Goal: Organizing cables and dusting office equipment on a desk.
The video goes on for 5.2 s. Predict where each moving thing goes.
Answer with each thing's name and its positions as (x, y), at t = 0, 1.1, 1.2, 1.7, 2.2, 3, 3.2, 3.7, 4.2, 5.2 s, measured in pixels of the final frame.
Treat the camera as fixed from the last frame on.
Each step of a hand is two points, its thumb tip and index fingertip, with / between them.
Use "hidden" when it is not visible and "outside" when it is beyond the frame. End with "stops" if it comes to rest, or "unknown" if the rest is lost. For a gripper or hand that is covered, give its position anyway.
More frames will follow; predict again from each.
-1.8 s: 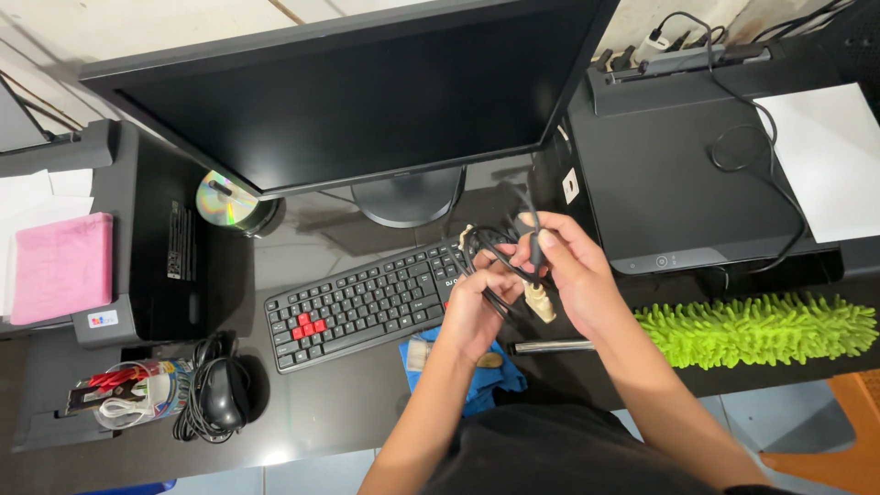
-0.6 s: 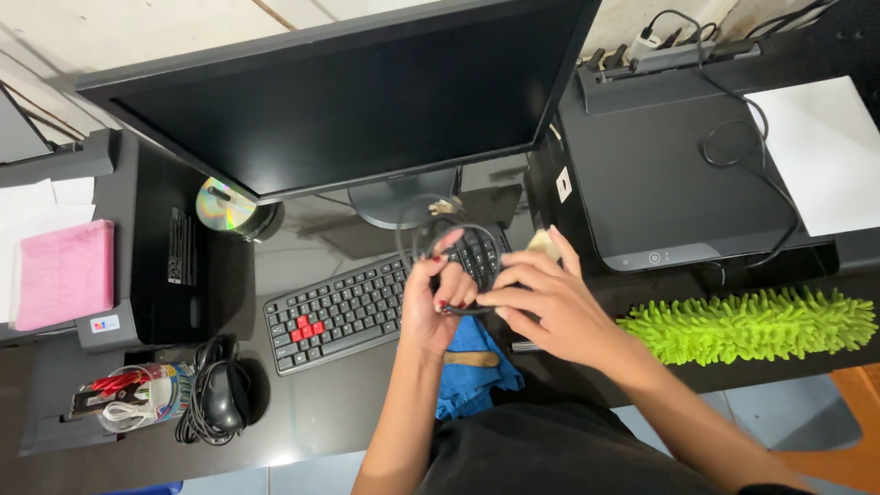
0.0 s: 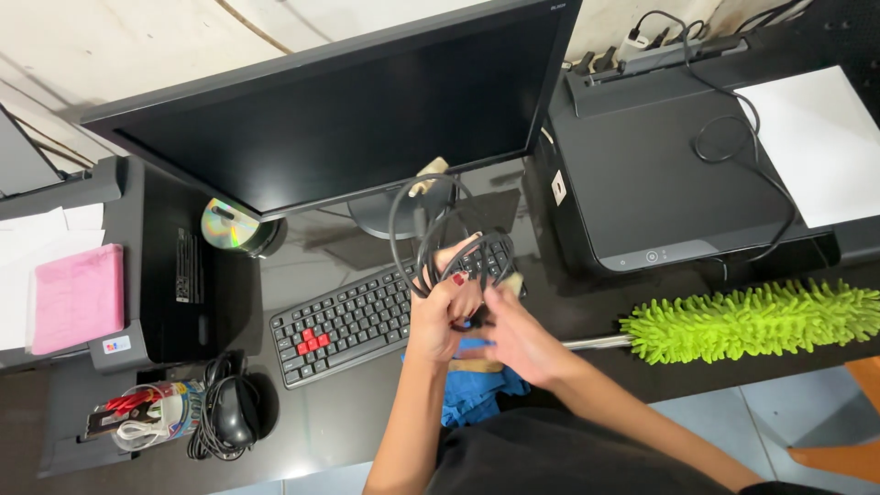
black monitor cable with beige connectors: (437, 237) (520, 272) (521, 273) (505, 299) (504, 299) (504, 326) (506, 333) (513, 355) (405, 402) outside
left hand: (461, 276)/(477, 241) (493, 272)/(484, 271) (491, 272)/(480, 266) (489, 281)/(503, 261) (450, 277)/(486, 280) (488, 325)/(429, 267) (495, 348)/(454, 281) (494, 357)/(466, 287) (391, 384)/(343, 326) outside
right hand: (493, 285)/(452, 306) (525, 252)/(534, 239) (528, 247)/(537, 235) (517, 274)/(515, 237) (522, 301)/(527, 276) (511, 320)/(525, 302) (514, 321)/(530, 300) (501, 332)/(507, 303) (397, 388)/(360, 326) outside

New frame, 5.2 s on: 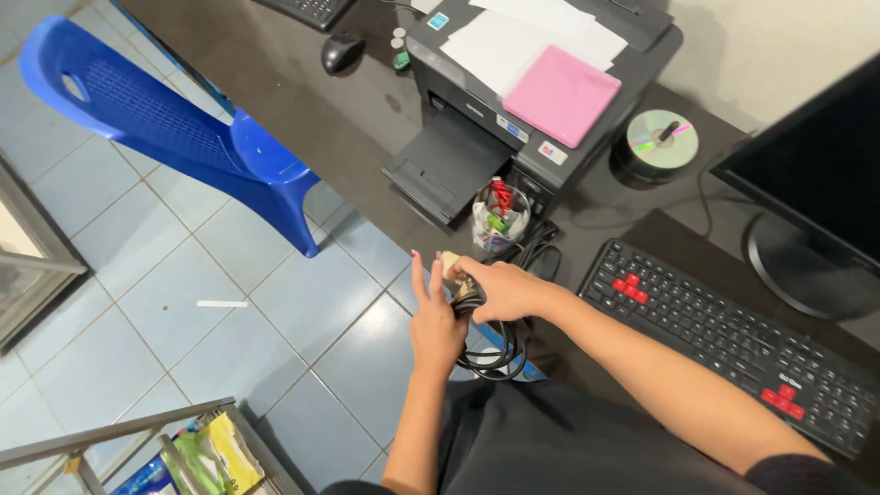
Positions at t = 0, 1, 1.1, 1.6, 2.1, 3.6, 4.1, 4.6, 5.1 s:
black monitor cable with beige connectors: (488, 337) (400, 283) (404, 280) (431, 236) (433, 231) hidden hidden hidden hidden
black printer output tray: (443, 168) (442, 147) (452, 144) (463, 147) (455, 155) hidden hidden hidden hidden
left hand: (466, 307)/(443, 264) (383, 282)/(354, 271) (388, 282)/(360, 271) (411, 239)/(376, 229) (423, 222)/(377, 210) outside/(762, 457) outside outside outside
right hand: (479, 318)/(451, 265) (436, 210)/(434, 198) (446, 207)/(443, 194) (465, 193)/(458, 184) (600, 214)/(588, 207) (782, 484)/(813, 468) outside outside outside

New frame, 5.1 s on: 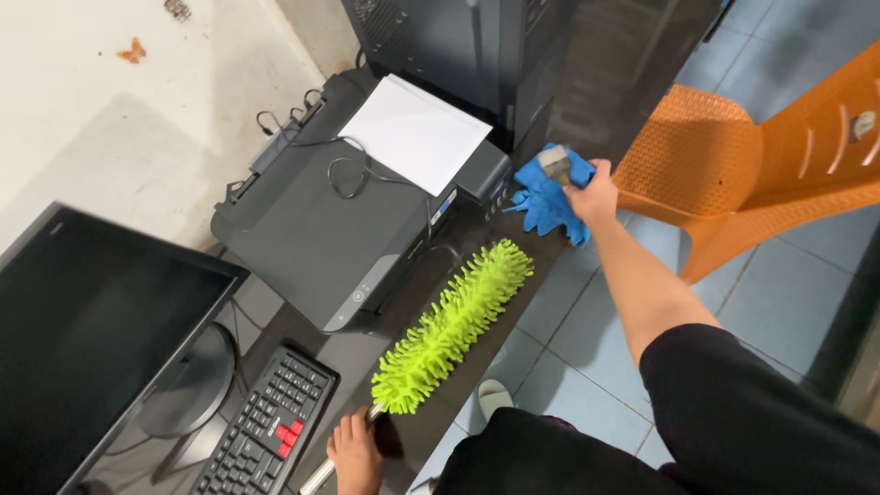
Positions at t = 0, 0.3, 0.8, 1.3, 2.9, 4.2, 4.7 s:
white charger with black cord: (353, 168) (353, 168) (363, 180) (317, 199) (324, 166) outside outside
blue cloth with small paintbrush: (554, 190) (581, 189) stops
green microfiber duster: (447, 334) (441, 356) (427, 379) (398, 383) hidden (331, 451) (331, 451)
left hand: (374, 426)/(368, 406) (377, 458)/(362, 437) (371, 472)/(353, 452) (353, 468)/(321, 438) (323, 386)/(338, 373) outside outside
right hand: (561, 188)/(592, 167) (515, 207)/(519, 201) (424, 279)/(417, 268) (305, 269)/(308, 263) (274, 125)/(273, 104) outside outside

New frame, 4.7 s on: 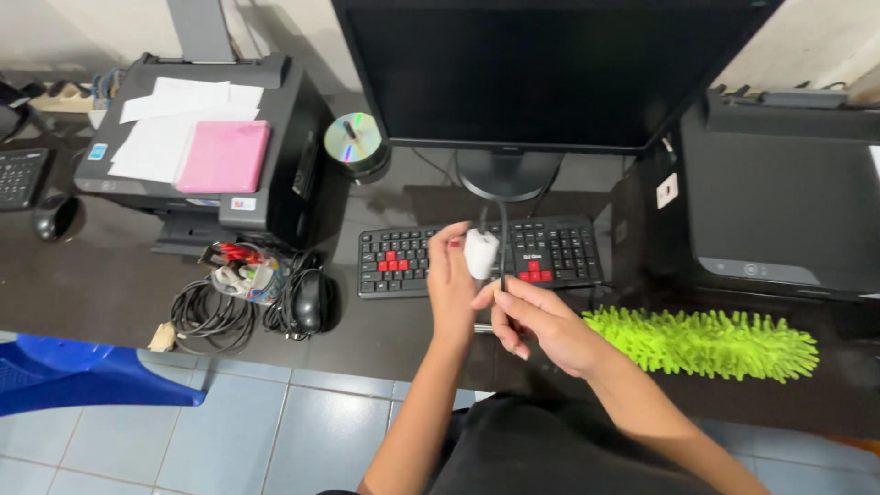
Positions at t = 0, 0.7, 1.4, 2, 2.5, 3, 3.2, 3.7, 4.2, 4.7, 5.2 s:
white charger with black cord: (483, 253) (416, 251) (524, 274) (500, 257) (512, 280) (540, 281) (531, 277) (497, 259) (506, 274) (483, 255) (479, 260)
left hand: (455, 240)/(465, 229) (400, 231)/(392, 225) (512, 272)/(509, 253) (500, 250)/(478, 233) (492, 251)/(508, 254) (534, 281)/(521, 265) (527, 269)/(513, 258) (475, 226)/(482, 229) (500, 255)/(495, 249) (484, 247)/(468, 238) (464, 242)/(446, 218)
right hand: (507, 291)/(486, 304) (482, 310)/(468, 328) (530, 281)/(521, 282) (525, 309)/(514, 278) (530, 327)/(541, 338) (557, 276)/(559, 294) (544, 291)/(549, 295) (507, 360)/(520, 369) (528, 268)/(532, 271) (506, 271)/(496, 236) (487, 282)/(483, 256)

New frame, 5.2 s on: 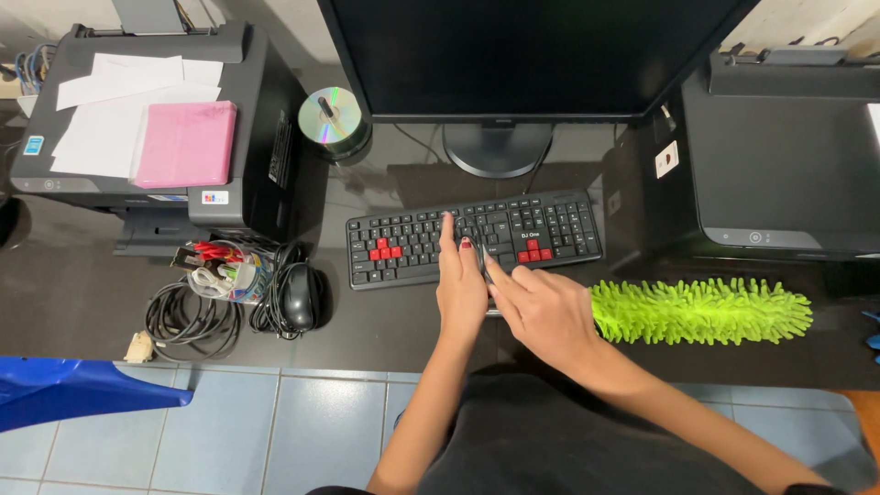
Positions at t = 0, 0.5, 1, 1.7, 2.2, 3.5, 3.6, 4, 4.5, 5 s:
white charger with black cord: (481, 264) (484, 265) (489, 278) (480, 282) (462, 273) (472, 288) (467, 292) (498, 311) (499, 317) (494, 323)
left hand: (464, 243)/(441, 215) (470, 234)/(464, 231) (468, 236)/(491, 213) (468, 255)/(455, 221) (439, 256)/(427, 236) (490, 290)/(450, 239) (486, 289)/(449, 244) (496, 324)/(461, 253) (486, 311)/(477, 262) (480, 315)/(491, 273)
right hand: (493, 290)/(488, 262) (499, 317)/(483, 286) (516, 286)/(510, 279) (478, 264)/(482, 266) (485, 327)/(463, 300) (489, 295)/(478, 279) (483, 300)/(467, 284) (502, 294)/(479, 287) (515, 305)/(495, 293) (528, 304)/(526, 294)

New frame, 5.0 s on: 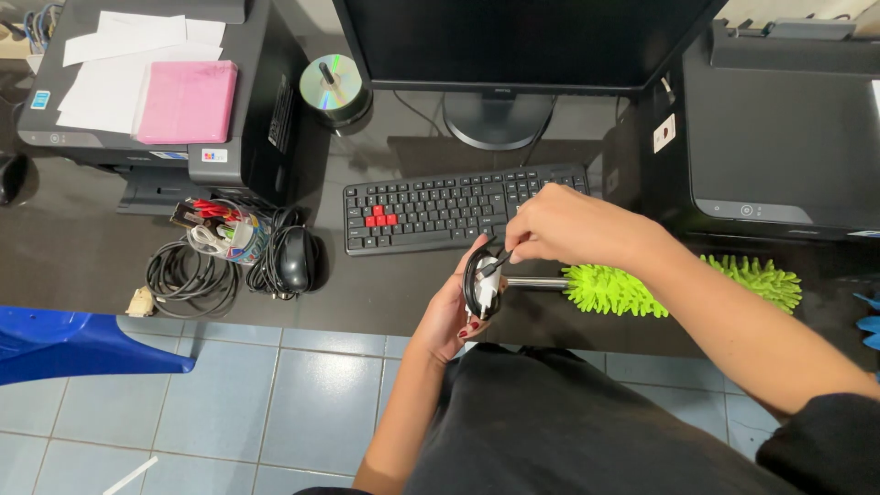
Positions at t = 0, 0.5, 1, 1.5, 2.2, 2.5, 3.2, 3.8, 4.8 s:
white charger with black cord: (484, 282) (489, 290) (451, 264) (417, 261) (400, 257) (392, 276) (249, 232) (123, 221) (190, 207)
left hand: (472, 275)/(484, 237) (474, 262)/(481, 239) (431, 254)/(404, 234) (424, 260)/(364, 241) (419, 265)/(340, 245) (414, 281)/(338, 268) (285, 277)/(220, 279) (157, 245)/(59, 202) (184, 221)/(165, 212)
right hand: (517, 261)/(515, 252) (506, 273)/(512, 267) (454, 286)/(438, 229) (438, 274)/(429, 249) (433, 266)/(416, 237) (425, 280)/(406, 260) (267, 226)/(256, 209) (164, 223)/(128, 208) (209, 190)/(205, 186)

